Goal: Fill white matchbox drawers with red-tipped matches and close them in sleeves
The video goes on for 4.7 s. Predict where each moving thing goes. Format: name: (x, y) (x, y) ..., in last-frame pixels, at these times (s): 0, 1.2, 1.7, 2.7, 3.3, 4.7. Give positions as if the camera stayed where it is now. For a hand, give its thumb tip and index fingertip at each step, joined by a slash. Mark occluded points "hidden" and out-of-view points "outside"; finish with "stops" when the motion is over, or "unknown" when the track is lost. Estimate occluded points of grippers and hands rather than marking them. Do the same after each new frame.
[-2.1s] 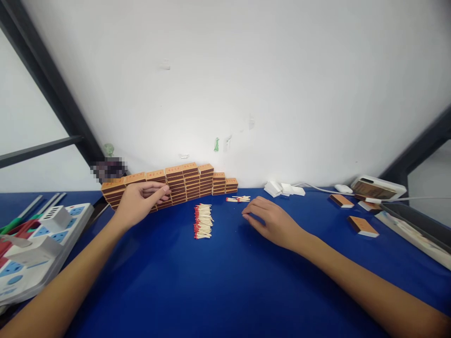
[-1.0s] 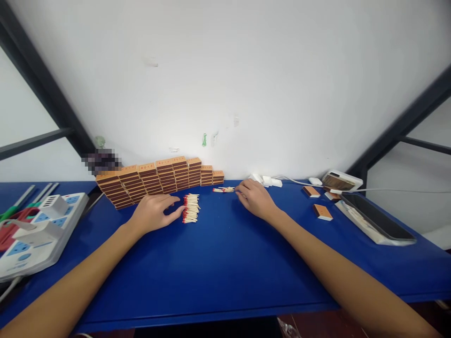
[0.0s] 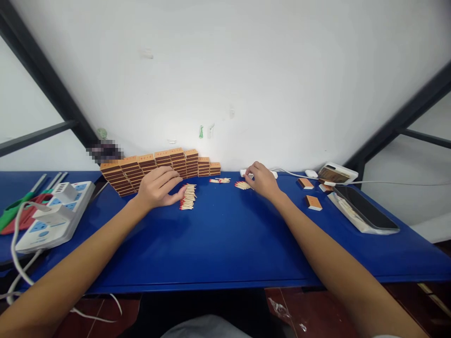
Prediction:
white matchbox drawer: (245, 173) (232, 174) (211, 192) (213, 201) stops
red-tipped match: hidden hidden hidden hidden (223, 185) (212, 203)
left hand: (183, 187)/(183, 184) (181, 189)/(181, 188) (174, 187)/(174, 186) (188, 202)/(188, 198) (188, 200)/(186, 198) (207, 205)/(207, 199)
right hand: (246, 174)/(247, 175) (238, 178)/(230, 171) (221, 196)/(206, 195) (217, 196)/(218, 190) (227, 183)/(227, 185) (217, 201)/(217, 204)

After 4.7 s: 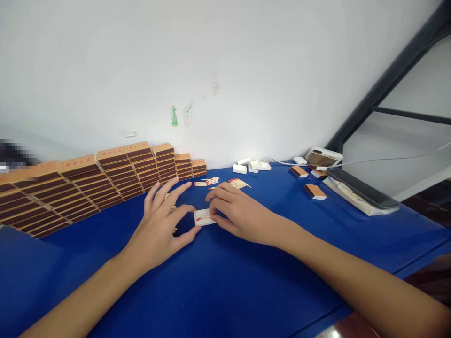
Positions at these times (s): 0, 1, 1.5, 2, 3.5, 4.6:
red-tipped match: (204, 219) (201, 226) (200, 227) hidden hidden hidden
right hand: (211, 214)/(211, 219) (206, 222)/(207, 227) (207, 220)/(206, 225) (222, 187)/(222, 190) (218, 191)/(218, 194) (219, 189)/(218, 189)

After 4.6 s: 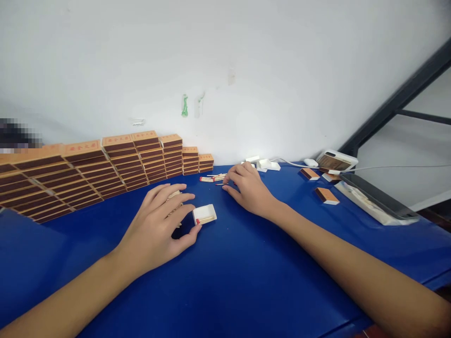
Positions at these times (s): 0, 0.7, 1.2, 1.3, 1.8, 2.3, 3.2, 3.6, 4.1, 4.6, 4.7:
red-tipped match: (221, 184) (218, 182) (211, 193) (207, 204) hidden hidden hidden hidden hidden hidden hidden
red-tipped match: hidden hidden hidden hidden hidden (219, 183) (204, 214) hidden hidden hidden hidden
red-tipped match: hidden hidden hidden hidden hidden hidden hidden (205, 181) (205, 182) (206, 190) (201, 199)
left hand: (197, 220)/(199, 212) (197, 221)/(198, 213) (196, 219)/(194, 213) (196, 218)/(195, 212) (197, 220)/(195, 213) (197, 221)/(197, 215) (196, 221)/(196, 214) (195, 220)/(195, 215) (195, 221)/(195, 216) (192, 218)/(192, 211) (192, 215)/(192, 206)
right hand: (226, 185)/(225, 185) (221, 179)/(221, 181) (216, 190)/(218, 193) (210, 201)/(213, 203) (218, 188)/(218, 189) (223, 181)/(222, 183) (207, 212)/(206, 215) (209, 182)/(206, 181) (209, 180)/(207, 184) (210, 188)/(211, 193) (206, 195)/(209, 200)

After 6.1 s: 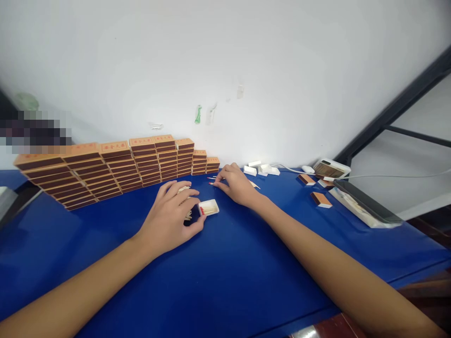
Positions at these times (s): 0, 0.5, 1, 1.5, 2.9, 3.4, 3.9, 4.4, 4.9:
red-tipped match: (214, 184) (208, 205) hidden hidden hidden hidden hidden hidden hidden
red-tipped match: hidden hidden hidden hidden (222, 184) (210, 208) hidden hidden hidden
right hand: (214, 183)/(216, 184) (210, 201)/(211, 205) (215, 181)/(211, 178) (217, 184)/(217, 187) (226, 180)/(226, 184) (211, 204)/(213, 208) (231, 179)/(229, 179) (229, 178)/(229, 181) (228, 178)/(226, 179)

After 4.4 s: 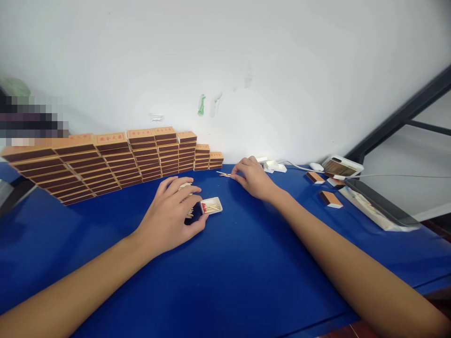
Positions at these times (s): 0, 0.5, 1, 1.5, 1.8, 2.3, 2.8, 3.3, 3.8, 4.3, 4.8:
red-tipped match: (226, 176) (225, 176) (229, 178) (215, 202) (213, 204) (212, 205) hidden hidden hidden hidden hidden
red-tipped match: (221, 173) (221, 173) (221, 173) (221, 173) (221, 173) (221, 173) (221, 173) (221, 173) (221, 173) (225, 187) (226, 187)
right hand: (233, 174)/(233, 177) (232, 174)/(230, 175) (233, 175)/(234, 178) (219, 197)/(222, 201) (214, 201)/(216, 204) (215, 201)/(218, 205) (228, 176)/(234, 178) (232, 175)/(224, 176) (233, 177)/(219, 178) (230, 181)/(221, 184) (229, 181)/(230, 186)

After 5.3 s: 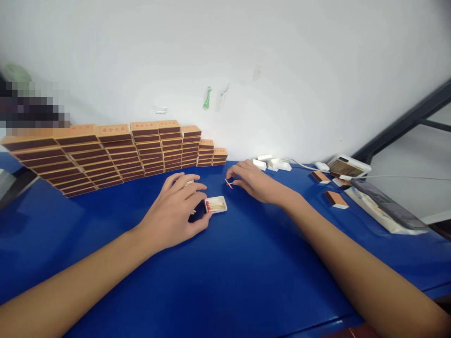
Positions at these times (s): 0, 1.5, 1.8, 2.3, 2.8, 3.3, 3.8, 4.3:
red-tipped match: (228, 184) (230, 185) (231, 185) (231, 186) (230, 187) (230, 186) (216, 204) hidden
right hand: (234, 180)/(229, 184) (237, 186)/(225, 184) (240, 186)/(229, 185) (235, 182)/(236, 187) (233, 184)/(235, 188) (234, 183)/(237, 190) (221, 198)/(222, 202) (247, 173)/(251, 177)

